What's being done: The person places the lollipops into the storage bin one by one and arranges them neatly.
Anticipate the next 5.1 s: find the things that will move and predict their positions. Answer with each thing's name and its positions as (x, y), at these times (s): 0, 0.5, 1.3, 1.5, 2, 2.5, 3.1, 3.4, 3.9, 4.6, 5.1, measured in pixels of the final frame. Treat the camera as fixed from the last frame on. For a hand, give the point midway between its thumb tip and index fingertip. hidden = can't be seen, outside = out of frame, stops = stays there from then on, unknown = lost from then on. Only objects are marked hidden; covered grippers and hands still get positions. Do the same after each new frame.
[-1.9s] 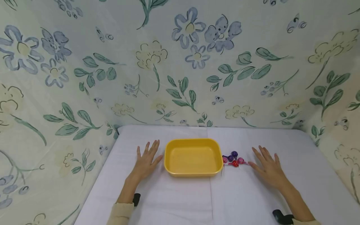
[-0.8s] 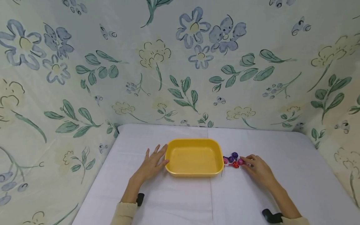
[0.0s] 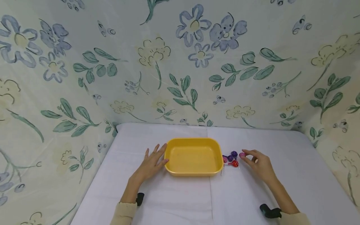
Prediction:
pink lollipop: (243, 156) (226, 147) (173, 153) (171, 156) stops
right hand: (246, 155) (229, 145) (175, 150) (174, 153) (173, 156) (174, 155) (174, 157) (180, 154) (230, 142) (238, 153) (237, 153)

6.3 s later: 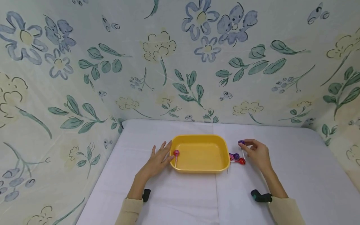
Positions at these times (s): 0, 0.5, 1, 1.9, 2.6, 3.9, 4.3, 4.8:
purple lollipop: (242, 144) (237, 141) (193, 145) (181, 153) stops
right hand: (245, 143) (240, 140) (196, 144) (184, 152) (184, 153) (183, 154) (183, 153) (204, 140)

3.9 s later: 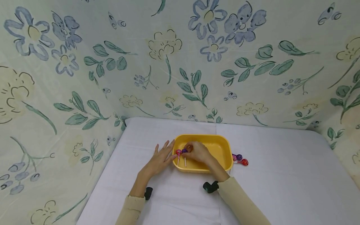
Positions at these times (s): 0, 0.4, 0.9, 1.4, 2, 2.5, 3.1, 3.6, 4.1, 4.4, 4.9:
red lollipop: (244, 162) (244, 162) (244, 162) (244, 162) (245, 161) (247, 160) (244, 144) (204, 148) (191, 151) stops
right hand: (186, 153) (186, 153) (208, 141) (251, 149) (249, 163) (252, 161) (249, 143) (207, 147) (194, 150) stops

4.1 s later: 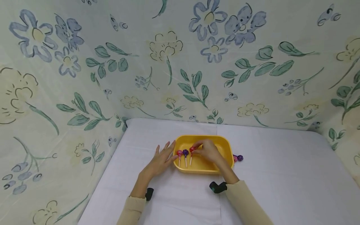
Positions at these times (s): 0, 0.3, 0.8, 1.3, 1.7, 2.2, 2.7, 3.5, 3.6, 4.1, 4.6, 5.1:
purple lollipop with wrapper tail: (240, 158) (240, 158) (240, 158) (240, 158) (240, 158) (240, 158) (240, 158) (243, 156) (244, 156) (242, 155) (248, 145) (224, 144)
right hand: (195, 151) (194, 153) (193, 152) (193, 152) (195, 147) (229, 137) (249, 155) (247, 158) (248, 157) (247, 157) (253, 145) (229, 142)

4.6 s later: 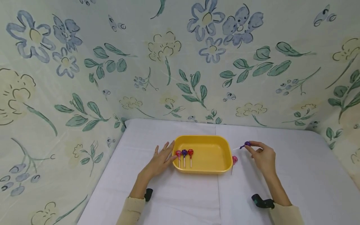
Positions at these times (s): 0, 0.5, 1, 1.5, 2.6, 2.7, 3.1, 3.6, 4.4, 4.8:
purple lollipop with wrapper tail: (246, 144) (223, 143) (199, 151) (196, 154) stops
right hand: (251, 145) (227, 142) (202, 150) (198, 153) (198, 152) (198, 152) (206, 144) (244, 143) (240, 159) (237, 160)

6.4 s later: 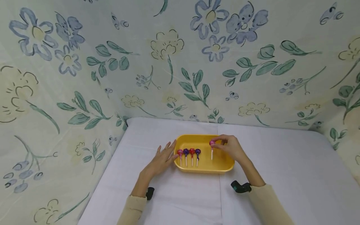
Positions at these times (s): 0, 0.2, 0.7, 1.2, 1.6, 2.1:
pink lollipop: (212, 145) (206, 149) (204, 153) stops
right hand: (215, 144) (208, 148) (206, 151) stops

